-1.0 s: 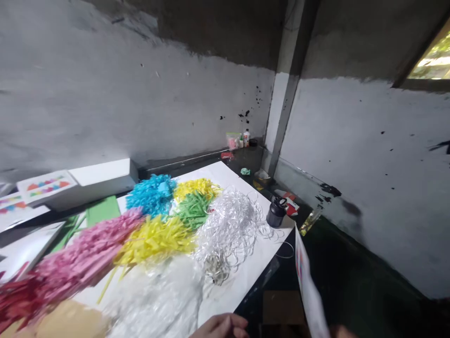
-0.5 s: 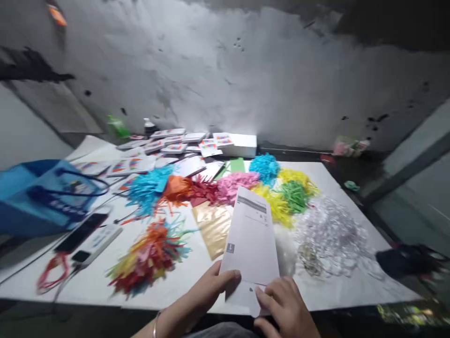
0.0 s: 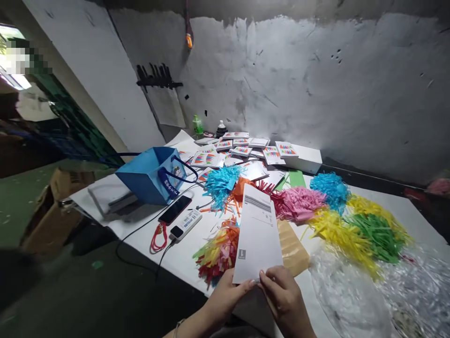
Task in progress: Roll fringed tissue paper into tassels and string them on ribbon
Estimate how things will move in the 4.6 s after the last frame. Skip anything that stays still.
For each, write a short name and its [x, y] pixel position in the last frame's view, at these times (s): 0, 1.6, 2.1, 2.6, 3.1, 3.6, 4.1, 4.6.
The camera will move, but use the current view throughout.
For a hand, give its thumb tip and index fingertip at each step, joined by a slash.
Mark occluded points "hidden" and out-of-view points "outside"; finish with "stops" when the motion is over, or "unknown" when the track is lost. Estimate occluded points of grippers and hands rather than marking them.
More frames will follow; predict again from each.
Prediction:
white printed packaging box: [257, 237] [287, 245] [303, 283] [269, 292] [270, 297] [272, 275] [312, 269] [269, 276]
left hand: [258, 281]/[261, 276] [276, 273]/[279, 269] [287, 288]/[293, 289] [267, 256]/[273, 252] [274, 280]/[287, 269] [266, 239]/[278, 234] [303, 265]/[292, 221] [273, 260]/[274, 272]
right hand: [264, 286]/[258, 276] [325, 319]/[319, 310] outside [312, 283]/[336, 268] [301, 271]/[297, 268] [387, 332]/[376, 323] unknown

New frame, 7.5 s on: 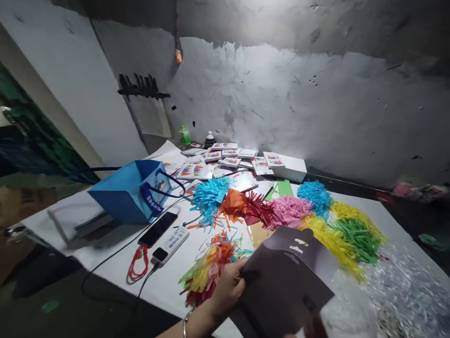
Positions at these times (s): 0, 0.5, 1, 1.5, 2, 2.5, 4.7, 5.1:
white printed packaging box: [285, 286] [277, 296] [284, 303] [287, 309] [287, 316] [286, 316] [297, 327] [293, 318]
left hand: [254, 269]/[257, 274] [254, 267]/[255, 260] [258, 281]/[256, 274] [258, 273]/[254, 273] [255, 278]/[250, 277] [259, 272]/[253, 281] [275, 277]/[280, 286] [271, 267]/[273, 271]
right hand: [303, 298]/[308, 277] [303, 292]/[302, 283] [315, 303]/[316, 302] [326, 319]/[325, 315] [323, 314]/[332, 298] [319, 311]/[327, 307] [343, 311]/[330, 316] [329, 300]/[323, 303]

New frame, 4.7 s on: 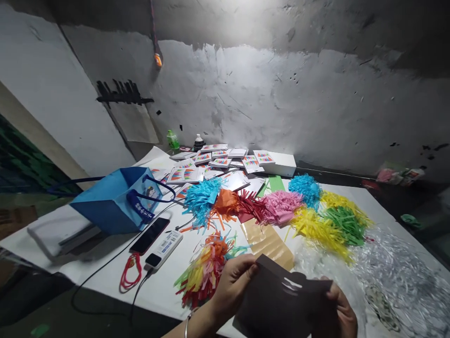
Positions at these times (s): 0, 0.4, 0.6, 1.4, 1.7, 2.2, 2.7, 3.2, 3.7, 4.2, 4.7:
white printed packaging box: [281, 308] [277, 300] [273, 300] [283, 303] [277, 287] [255, 295] [253, 304] [253, 312] [248, 319] [246, 311] [245, 316]
left hand: [259, 265]/[265, 273] [255, 256]/[259, 261] [254, 257]/[261, 253] [263, 276]/[272, 274] [266, 264]/[279, 259] [271, 253]/[269, 258] [277, 258]/[270, 265] [280, 264]/[273, 270] [281, 267]/[272, 273] [280, 269]/[271, 275] [284, 273]/[275, 280]
right hand: [322, 288]/[314, 295] [311, 280]/[306, 284] [310, 280]/[305, 260] [318, 290]/[302, 286] [299, 276]/[290, 260] [284, 277]/[281, 277] [288, 280]/[286, 284] [285, 288]/[284, 287] [281, 296]/[277, 295] [283, 291]/[282, 295] [281, 298]/[280, 302]

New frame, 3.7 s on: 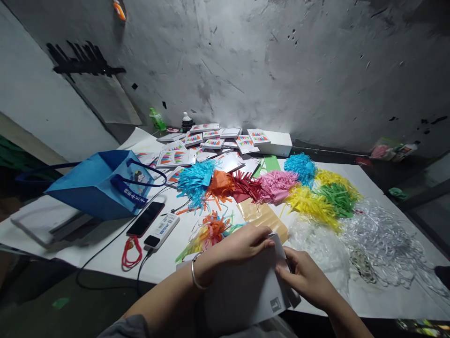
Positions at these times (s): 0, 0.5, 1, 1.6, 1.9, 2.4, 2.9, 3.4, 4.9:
white printed packaging box: [245, 289] [242, 282] [241, 287] [241, 292] [238, 293] [237, 292] [243, 280] [243, 274] [255, 275]
left hand: [275, 243]/[267, 248] [275, 244]/[266, 249] [279, 247]/[270, 254] [277, 253]/[269, 252] [276, 250]/[267, 253] [277, 253]/[266, 251] [277, 246]/[263, 251] [264, 229]/[253, 240] [260, 243]/[259, 261]
right hand: [276, 267]/[272, 266] [277, 262]/[277, 265] [276, 268]/[274, 272] [270, 272]/[265, 266] [269, 272]/[269, 276] [272, 274]/[266, 273] [273, 272]/[280, 289] [285, 271]/[272, 282] [272, 274]/[273, 286]

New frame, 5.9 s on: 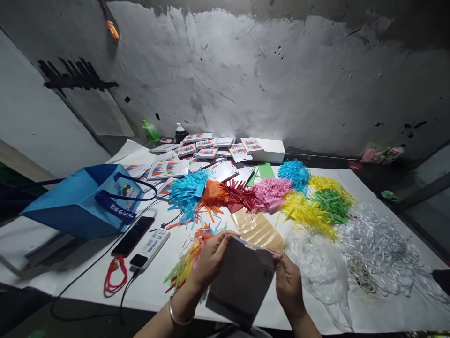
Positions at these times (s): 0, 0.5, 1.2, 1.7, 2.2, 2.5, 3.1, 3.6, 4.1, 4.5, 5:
white printed packaging box: [241, 282] [219, 272] [223, 264] [223, 264] [223, 264] [223, 264] [223, 264] [223, 264] [228, 269] [230, 269] [232, 266]
tan sticker sheet: [259, 231] [260, 234] [276, 239] [275, 239] [277, 239] [277, 240] [276, 243] [275, 242] stops
left hand: [231, 233]/[237, 238] [216, 220]/[216, 221] [265, 233]/[263, 235] [269, 231]/[270, 236] [269, 227]/[269, 237] [269, 226]/[270, 237] [267, 227]/[268, 238] [266, 225]/[267, 235] [227, 228]/[225, 224] [231, 229]/[229, 228] [234, 231]/[233, 224]
right hand: [275, 255]/[267, 247] [270, 264]/[265, 249] [279, 258]/[273, 256] [270, 237]/[267, 235] [270, 234]/[271, 238] [271, 233]/[271, 236] [272, 235]/[270, 236] [277, 234]/[277, 236] [263, 231]/[263, 235] [238, 231]/[242, 235] [240, 230]/[243, 236]

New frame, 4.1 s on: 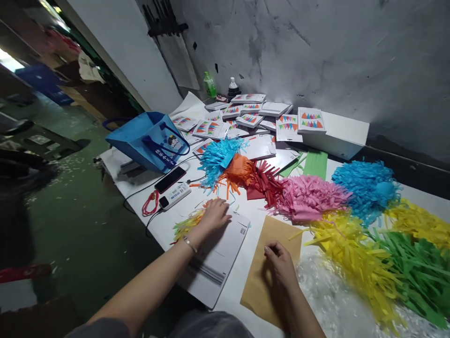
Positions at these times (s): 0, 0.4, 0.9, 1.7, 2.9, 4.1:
white printed packaging box: [218, 255] [218, 259] [220, 257] [221, 259] [247, 267] [239, 264]
multicolored tassel bundle: [190, 223] [190, 223] [190, 223] [190, 223] [190, 223] [246, 285]
left hand: [233, 215]/[233, 209] [235, 218]/[236, 215] [236, 223]/[241, 213] [238, 229]/[241, 223] [224, 242]/[226, 222] [235, 293]/[252, 262]
right hand: [266, 246]/[267, 249] [239, 228]/[243, 233] [242, 227]/[245, 233] [246, 228]/[246, 227] [263, 298]/[266, 270] [228, 318]/[264, 279]

